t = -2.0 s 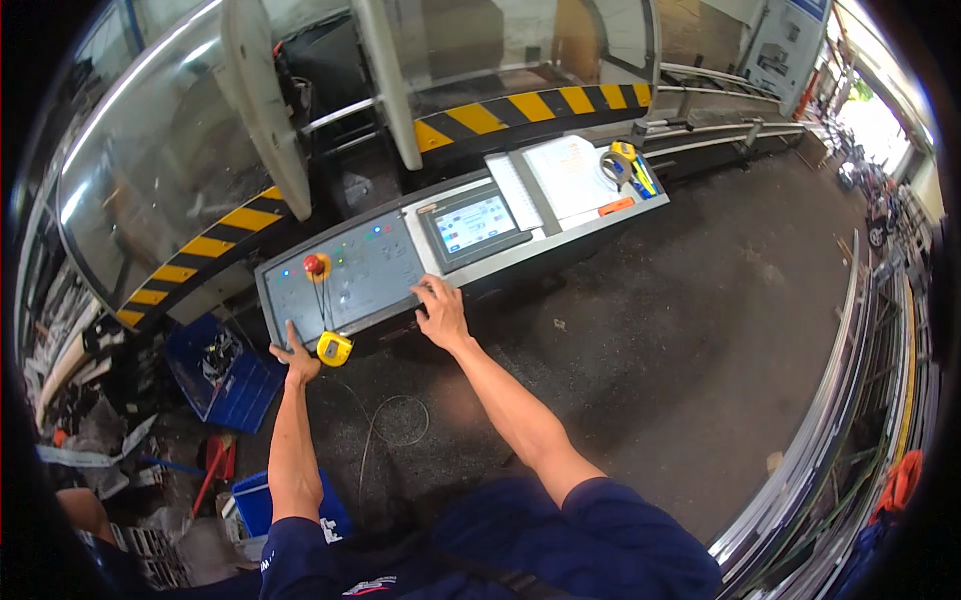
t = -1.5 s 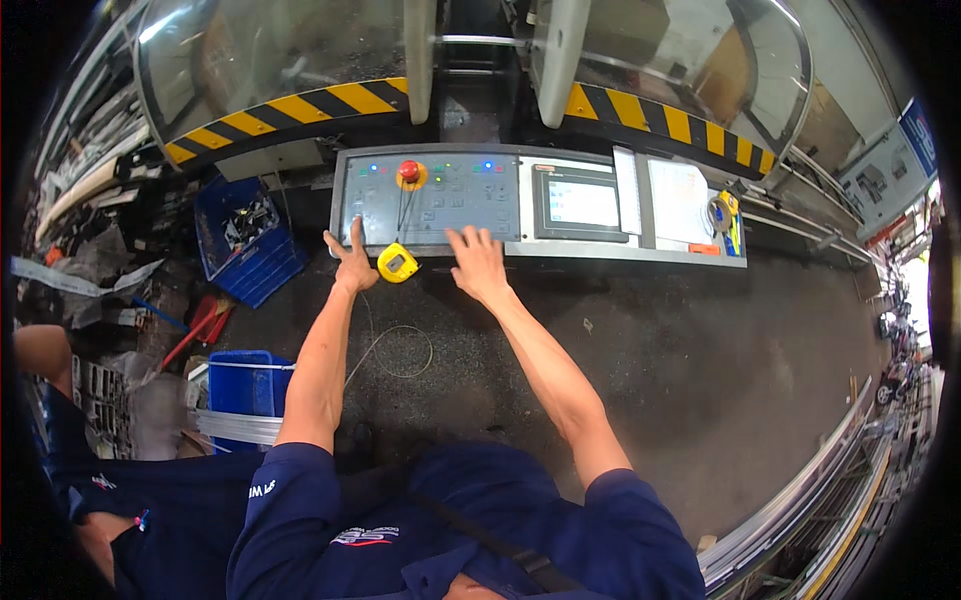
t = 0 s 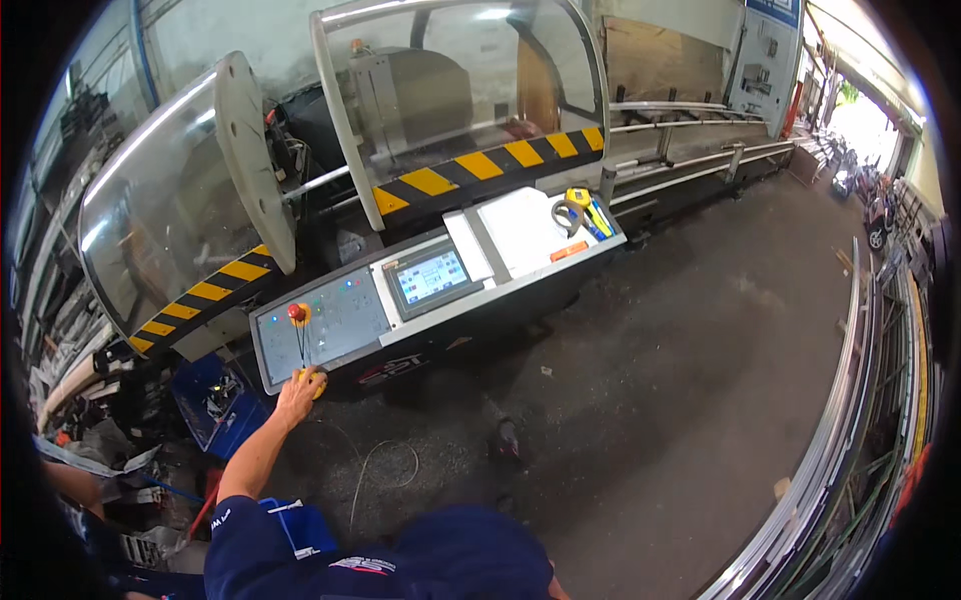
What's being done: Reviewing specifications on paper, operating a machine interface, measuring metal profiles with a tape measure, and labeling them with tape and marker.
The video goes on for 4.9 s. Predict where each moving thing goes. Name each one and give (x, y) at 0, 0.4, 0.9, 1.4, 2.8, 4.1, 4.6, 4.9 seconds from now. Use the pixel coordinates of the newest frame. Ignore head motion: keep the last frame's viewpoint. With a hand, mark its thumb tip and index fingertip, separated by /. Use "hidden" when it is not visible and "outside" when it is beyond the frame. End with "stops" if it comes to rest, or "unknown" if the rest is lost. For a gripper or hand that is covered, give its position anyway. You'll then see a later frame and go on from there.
yellow tape measure with wrist strap: (311, 382) (274, 277) (400, 287) (496, 245) (464, 232) hidden (353, 276) (356, 280)
short aluminium profile: (317, 183) (317, 183) (317, 183) (317, 183) (336, 194) (253, 147) (225, 251) (242, 254)
left hand: (312, 402)/(324, 378) (287, 290)/(269, 263) (405, 298)/(400, 275) (319, 172)/(326, 172) (336, 189)/(336, 192) (254, 173)/(255, 168) (215, 251)/(221, 238) (229, 253)/(236, 241)
right hand: (524, 541)/(529, 541) (546, 472)/(555, 464) (389, 303)/(400, 253) (483, 254)/(490, 236) (457, 229)/(463, 230) (424, 235)/(428, 235) (342, 267)/(344, 280) (344, 272)/(345, 285)

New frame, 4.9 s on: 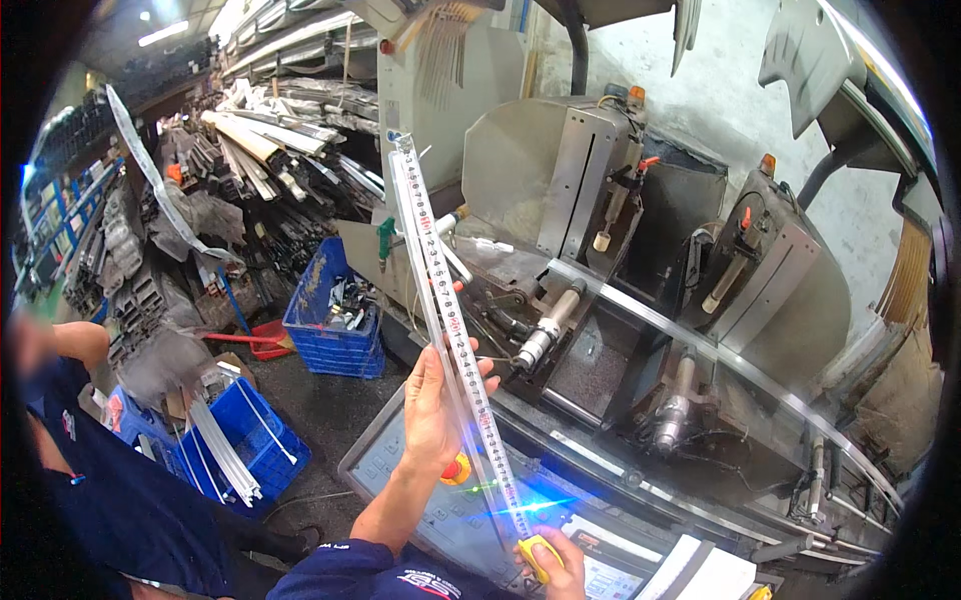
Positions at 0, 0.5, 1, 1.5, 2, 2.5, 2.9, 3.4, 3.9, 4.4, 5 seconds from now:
yellow tape measure with wrist strap: (539, 556) (544, 558) (567, 536) (561, 541) (559, 541) (545, 536) (558, 542) (561, 540) (559, 537) (555, 544) (552, 540)
short aluminium profile: (447, 360) (464, 369) (404, 392) (370, 405) (369, 405) (352, 395) (382, 393) (385, 390) (385, 393) (373, 407) (369, 407)
left hand: (424, 352)/(454, 339) (439, 361)/(466, 347) (347, 322)/(370, 297) (306, 329)/(327, 307) (307, 329)/(329, 312) (298, 334)/(321, 314) (330, 351)/(344, 331) (335, 350)/(351, 332) (324, 333)/(345, 314) (317, 337)/(335, 319) (314, 339)/(331, 321)
right hand: (538, 543)/(526, 527) (543, 544)/(530, 532) (554, 538)/(556, 516) (542, 543)/(547, 520) (536, 539)/(547, 519) (529, 535)/(539, 518) (548, 541)/(551, 526) (552, 537)/(555, 523) (542, 536)/(553, 520) (537, 542)/(548, 523) (533, 541)/(544, 522)

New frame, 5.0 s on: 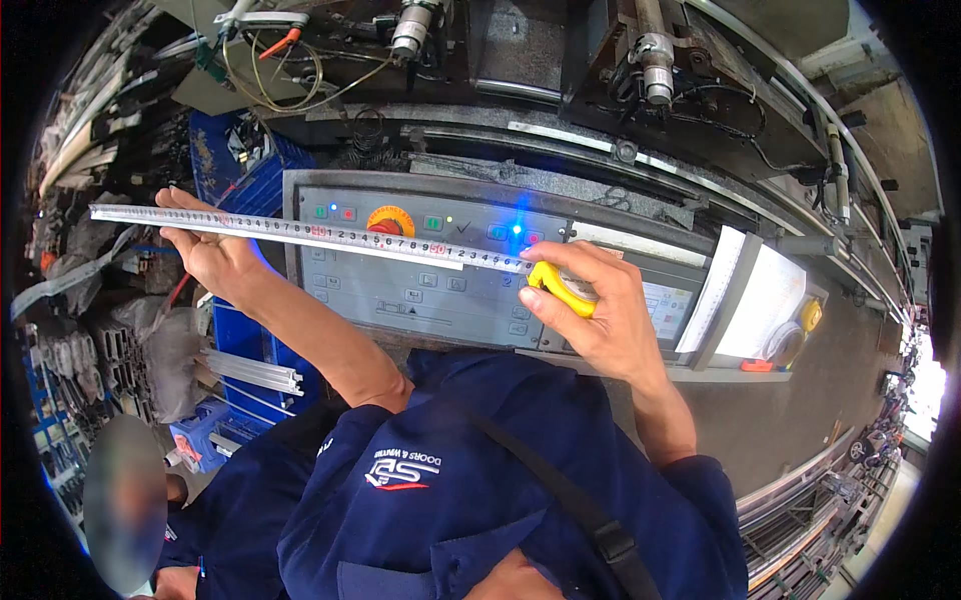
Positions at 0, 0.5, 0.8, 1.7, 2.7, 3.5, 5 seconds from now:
yellow tape measure with wrist strap: (559, 289) (561, 289) (562, 281) (570, 282) (612, 260) (619, 278) (478, 236)
short aluminium profile: (263, 235) (264, 234) (265, 231) (271, 235) (263, 226) (229, 228) (346, 182)
left hand: (162, 232)/(163, 198) (163, 231)/(166, 197) (170, 226)/(174, 195) (206, 245)/(207, 253) (186, 267)/(196, 268) (221, 225)/(210, 224) (360, 222)/(366, 209)
right hand: (532, 301)/(535, 263) (531, 299)/(536, 261) (533, 290)/(538, 255) (570, 271)/(560, 254) (633, 229)/(613, 219) (650, 218)/(623, 207) (532, 186)/(498, 169)

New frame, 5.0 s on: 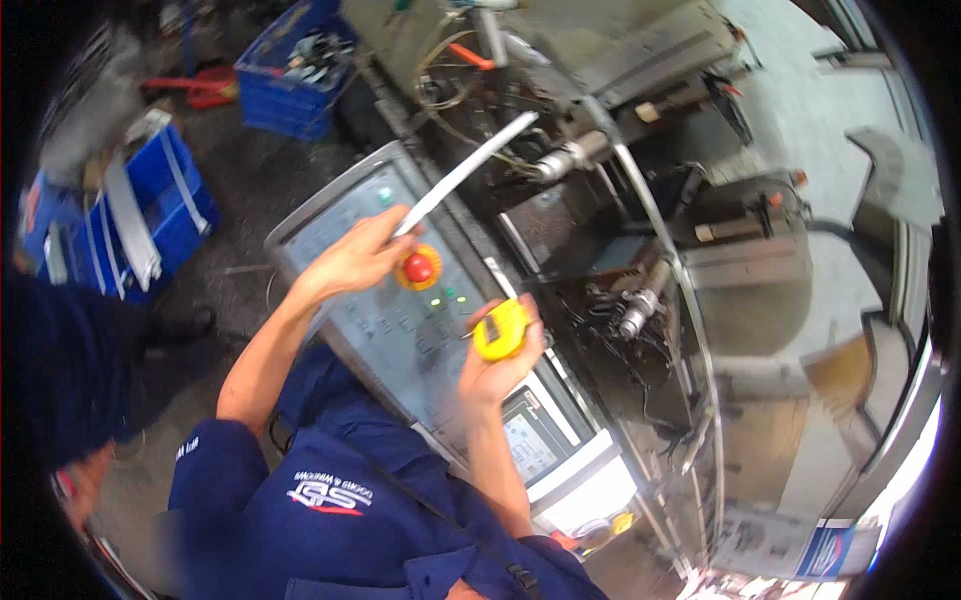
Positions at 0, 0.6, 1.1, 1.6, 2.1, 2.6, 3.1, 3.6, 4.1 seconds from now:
yellow tape measure with wrist strap: (502, 330) (401, 378) stops
short aluminium profile: (428, 204) (309, 187) (426, 237) (471, 217) (518, 260) (522, 331) (478, 422) (417, 518) (393, 541)
short aluminium profile: (631, 172) (631, 172) (631, 172) (634, 172) (622, 233) (558, 341) (509, 443) (441, 529) (406, 547)
left hand: (410, 239)/(414, 233) (300, 131)/(323, 120) (427, 234)/(429, 224) (496, 262)/(495, 250) (533, 283)/(527, 271) (528, 353)/(531, 341) (486, 454)/(490, 429) (421, 532)/(420, 510) (387, 537)/(401, 509)
right hand: (540, 325)/(519, 297) (579, 366)/(585, 344) (619, 211)/(637, 187) (645, 210)/(656, 204) (614, 316)/(606, 333) (518, 424)/(505, 417) (467, 502)/(463, 478) (418, 571)/(400, 551) (394, 579)/(386, 568)

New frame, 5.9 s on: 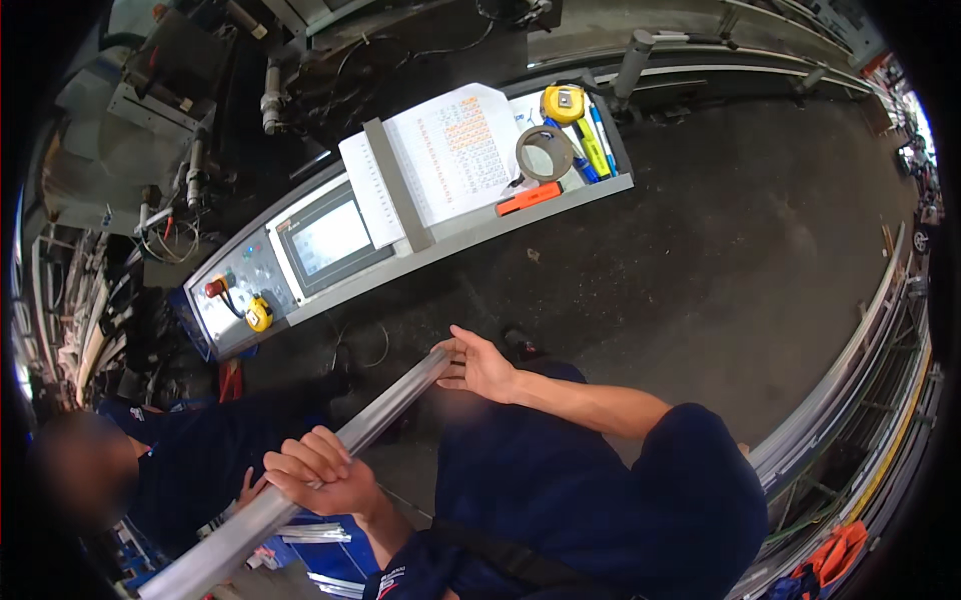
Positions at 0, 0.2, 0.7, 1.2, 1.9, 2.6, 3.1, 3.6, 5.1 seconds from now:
short aluminium profile: (327, 456) (343, 479) (298, 466) (342, 451) (337, 491) (329, 494) (331, 495) (326, 479) (334, 442)
short aluminium profile: (333, 450) (347, 472) (295, 461) (340, 443) (334, 483) (325, 486) (328, 486) (322, 469) (338, 437)
left hand: (259, 471)/(304, 478) (299, 476)/(333, 484) (327, 414)/(353, 427) (363, 423)/(376, 439) (385, 444)/(375, 444) (380, 450)/(370, 447) (378, 453)/(375, 456) (358, 435)/(363, 441) (377, 446)/(379, 455)
right hand: (458, 328)/(443, 358) (450, 333)/(430, 366) (430, 343)/(417, 371) (339, 414)/(318, 402) (274, 517)/(255, 527) (279, 523)/(262, 550) (288, 528)/(243, 523) (291, 516)/(256, 524) (303, 454)/(277, 422)

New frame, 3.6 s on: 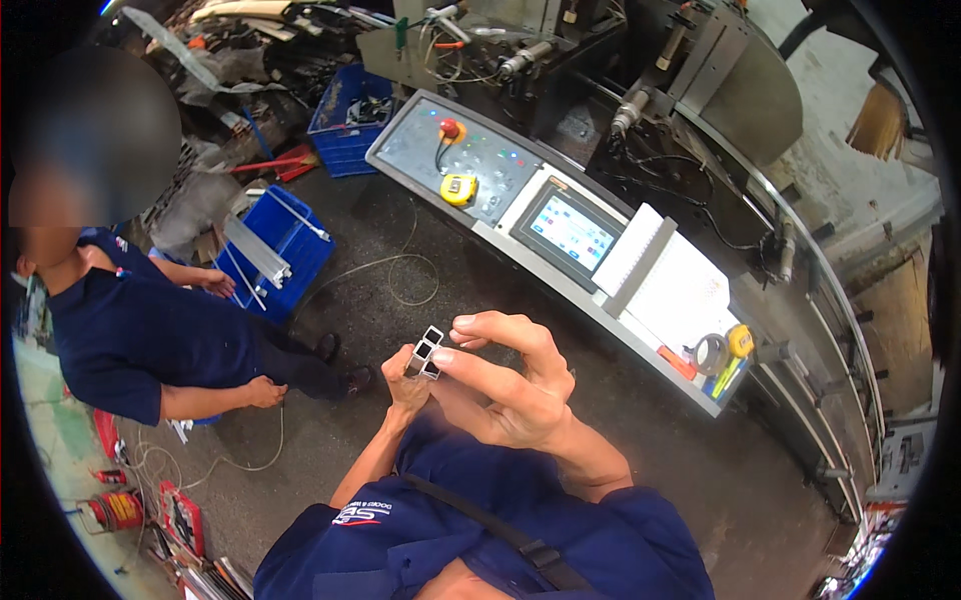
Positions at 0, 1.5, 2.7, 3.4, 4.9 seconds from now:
short aluminium profile: (419, 360) (426, 336) (429, 345) (399, 349) (367, 350)
short aluminium profile: (428, 351) (434, 337) (439, 345) (409, 348) (377, 349)
left hand: (434, 350)/(426, 357) (411, 365)/(402, 371) (400, 387)/(429, 400) (383, 399)/(417, 407) (368, 367)/(381, 377)
right hand: (437, 374)/(445, 355) (459, 333)/(476, 289) (434, 313)/(456, 290) (385, 332)/(388, 281) (363, 353)/(378, 320)

